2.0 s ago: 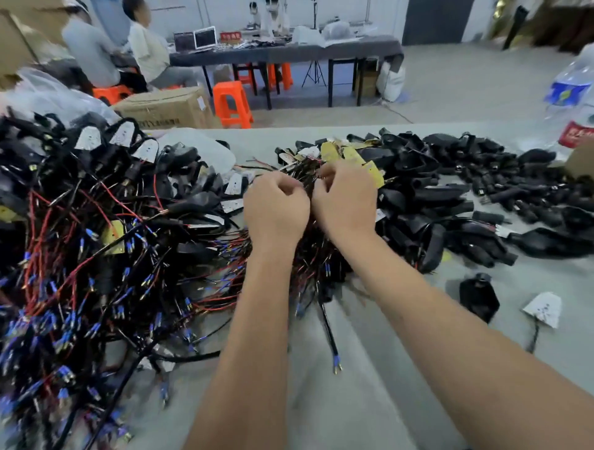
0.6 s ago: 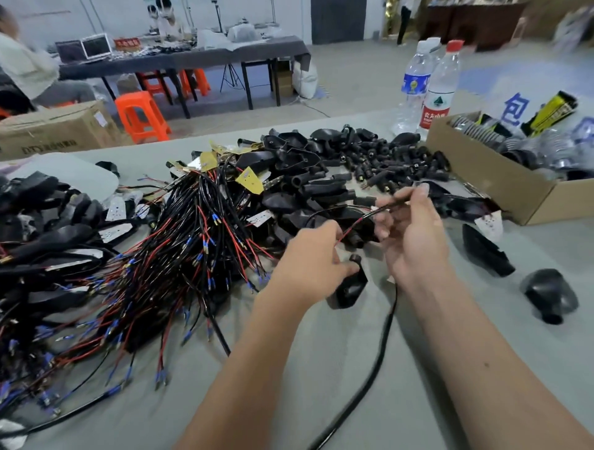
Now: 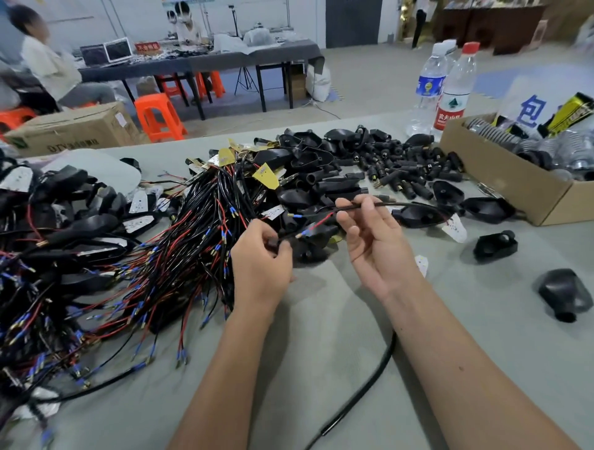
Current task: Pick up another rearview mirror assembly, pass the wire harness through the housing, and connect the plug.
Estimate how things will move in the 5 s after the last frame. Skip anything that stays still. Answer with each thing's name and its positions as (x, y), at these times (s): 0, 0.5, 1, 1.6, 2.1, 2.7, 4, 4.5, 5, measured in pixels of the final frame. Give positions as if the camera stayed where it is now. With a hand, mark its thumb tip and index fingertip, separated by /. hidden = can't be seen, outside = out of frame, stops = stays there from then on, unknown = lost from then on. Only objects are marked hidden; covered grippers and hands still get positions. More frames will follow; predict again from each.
black wire harness with white LED board: (381, 205) (376, 217) (377, 233) (386, 238) (386, 235) (366, 236) (293, 230) (314, 240) (317, 246)
black plastic mirror housing: (292, 249) (294, 244) (299, 246) (304, 244) (305, 242) (308, 242) (358, 229) (345, 231) (354, 226)
left hand: (282, 243)/(279, 243) (270, 236)/(281, 236) (277, 235)/(286, 234) (285, 243)/(296, 235) (298, 244)/(291, 235) (272, 235)/(269, 231) (238, 244)/(237, 234) (313, 245)/(313, 248) (306, 248)/(311, 257)
right hand: (361, 201)/(353, 199) (339, 225)/(342, 217) (316, 238)/(324, 235) (321, 236)/(317, 232) (320, 236)/(318, 236) (307, 234)/(308, 256) (354, 216)/(354, 219) (328, 226)/(334, 227) (346, 210)/(344, 212)

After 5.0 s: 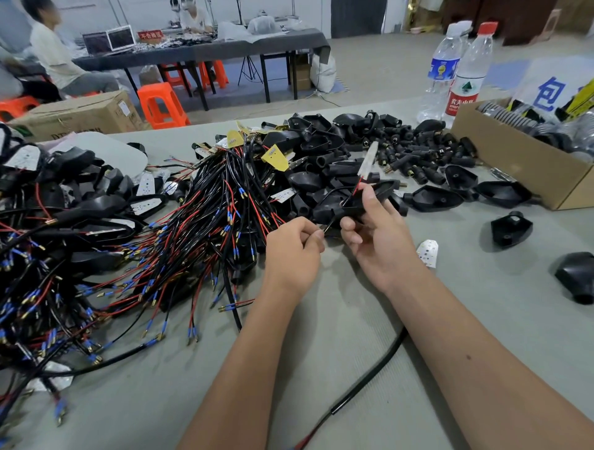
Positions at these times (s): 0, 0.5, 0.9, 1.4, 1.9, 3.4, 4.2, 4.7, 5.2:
black wire harness with white LED board: (329, 227) (331, 230) (312, 241) (290, 238) (267, 252) (277, 232) (307, 249) (317, 264) (311, 278)
black plastic mirror housing: (369, 204) (376, 207) (391, 205) (366, 226) (372, 229) (378, 243) (390, 251) (414, 252) (423, 249)
black rubber plug stalk with threaded end: hidden hidden hidden hidden hidden hidden hidden (395, 149) (330, 215)
left hand: (317, 230)/(322, 239) (320, 235)/(321, 241) (300, 246)/(302, 250) (269, 244)/(275, 245) (249, 255)/(249, 259) (187, 192)/(188, 203) (237, 183)/(245, 184) (284, 201)/(296, 198) (304, 220)/(311, 221)
right hand: (360, 190)/(357, 192) (402, 186)/(363, 200) (391, 196)/(386, 197) (377, 198)/(413, 178) (289, 247)/(292, 244) (286, 237)/(302, 251) (370, 156)/(364, 158) (395, 154)/(395, 146) (341, 201)/(334, 212)

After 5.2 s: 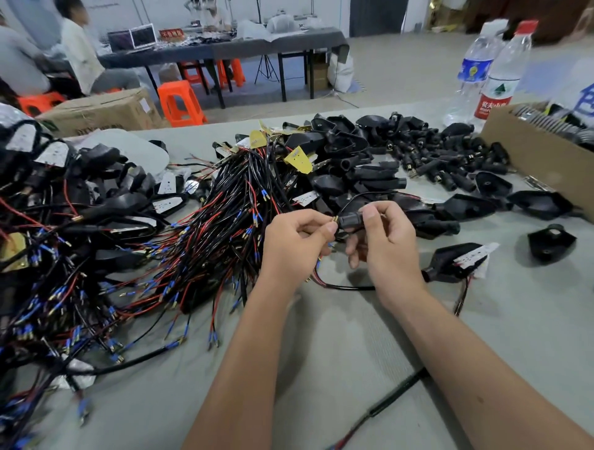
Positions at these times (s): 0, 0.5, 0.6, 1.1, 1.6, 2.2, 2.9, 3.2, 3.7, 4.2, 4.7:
black wire harness with white LED board: (334, 287) (333, 290) (334, 291) (337, 282) (343, 283) (343, 283) (344, 283) (344, 284) (348, 281) stops
black rubber plug stalk with threaded end: (355, 222) (363, 231) (364, 233) (379, 230) (373, 220) (370, 225) (371, 223) (366, 220) (366, 221) (376, 216) (362, 217)
left hand: (328, 225)/(335, 227) (329, 232)/(341, 238) (329, 236)/(341, 243) (332, 235)/(325, 239) (330, 242)/(328, 235) (331, 241)/(332, 236) (344, 233)/(340, 229) (348, 230)/(339, 230) (337, 235)/(332, 230) (332, 242)/(332, 238) (332, 227)/(332, 236)
right hand: (368, 207)/(360, 219) (342, 222)/(363, 224) (342, 226)/(354, 221) (357, 215)/(371, 216) (379, 207)/(383, 207) (369, 207)/(368, 213) (368, 206)/(371, 212) (365, 215)/(366, 211) (361, 211)/(372, 206) (369, 212)/(382, 205) (360, 210)/(366, 209)

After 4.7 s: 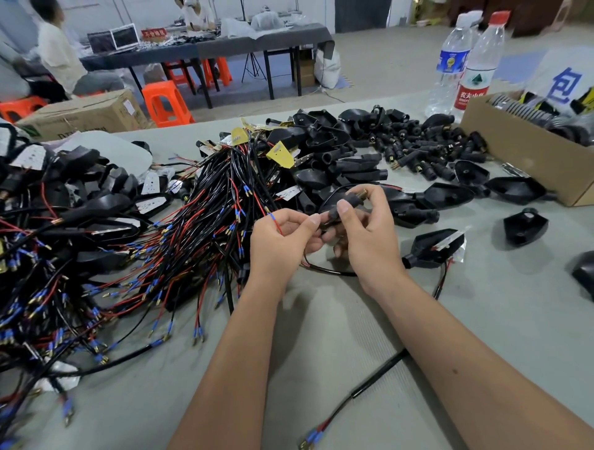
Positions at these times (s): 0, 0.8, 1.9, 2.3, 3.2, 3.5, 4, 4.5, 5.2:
black wire harness with white LED board: (332, 272) (337, 269) (343, 262) (344, 263) (339, 261) (340, 265) (339, 266) (341, 262) (339, 260)
left hand: (314, 219)/(314, 228) (320, 236)/(317, 231) (315, 218)/(311, 223) (296, 197)/(301, 196) (300, 197)/(312, 196) (315, 224)/(320, 230) (318, 238)/(316, 244) (324, 228)/(323, 237) (323, 223)/(326, 225)
right hand: (341, 201)/(346, 200) (340, 203)/(344, 202) (341, 202)/(342, 203) (343, 199)/(347, 198) (337, 202)/(339, 205) (349, 200)/(342, 207) (342, 198)/(342, 217) (350, 193)/(338, 216) (341, 202)/(334, 210)

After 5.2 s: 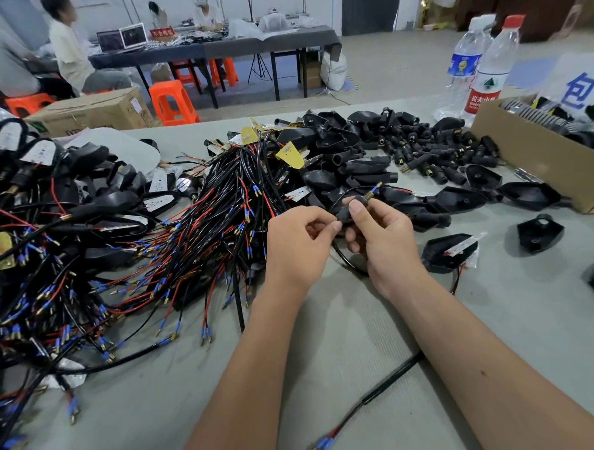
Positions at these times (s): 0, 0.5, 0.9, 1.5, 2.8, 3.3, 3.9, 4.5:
left hand: (333, 225)/(337, 227) (327, 222)/(333, 224) (317, 220)/(323, 224) (327, 223)/(335, 220) (334, 230)/(325, 225) (336, 234)/(323, 224) (329, 225)/(334, 226) (328, 226)/(336, 225)
right hand: (352, 204)/(344, 213) (353, 204)/(346, 214) (364, 199)/(356, 205) (362, 199)/(354, 212) (353, 202)/(349, 212) (354, 201)/(347, 214) (353, 200)/(349, 204) (352, 199)/(346, 204)

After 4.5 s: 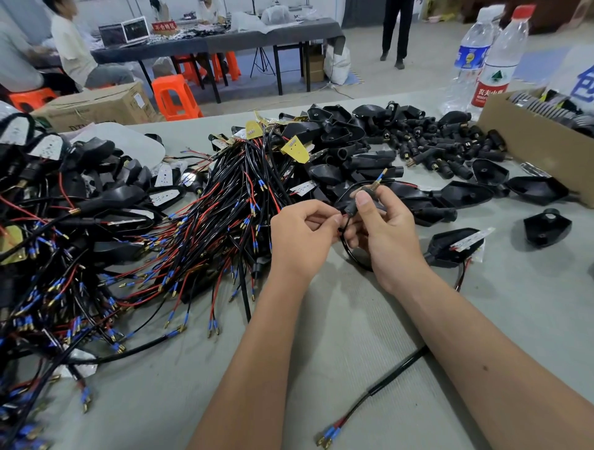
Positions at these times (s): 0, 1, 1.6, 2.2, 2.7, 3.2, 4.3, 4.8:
black wire harness with white LED board: (355, 259) (361, 251) (360, 236) (362, 241) (332, 224) (283, 216) (264, 227) (266, 226)
black plastic mirror housing: (454, 248) (450, 247) (450, 245) (448, 245) (430, 243) (409, 235) (383, 232) (375, 219)
black rubber plug stalk with threaded end: (358, 201) (325, 223) (331, 216) (337, 222) (335, 224) (346, 234) (339, 235) (334, 228)
left hand: (334, 220)/(341, 219) (327, 197)/(327, 197) (298, 179)/(304, 192) (309, 199)/(311, 209) (268, 181)/(271, 193) (196, 183)/(200, 194) (347, 239)/(348, 225) (340, 226)/(337, 217)
right hand: (358, 193)/(352, 198) (318, 224)/(313, 209) (322, 217)/(329, 220) (322, 224)/(330, 218) (323, 228)/(332, 222) (326, 239)/(334, 226) (359, 242)/(367, 214) (367, 208)/(386, 219)

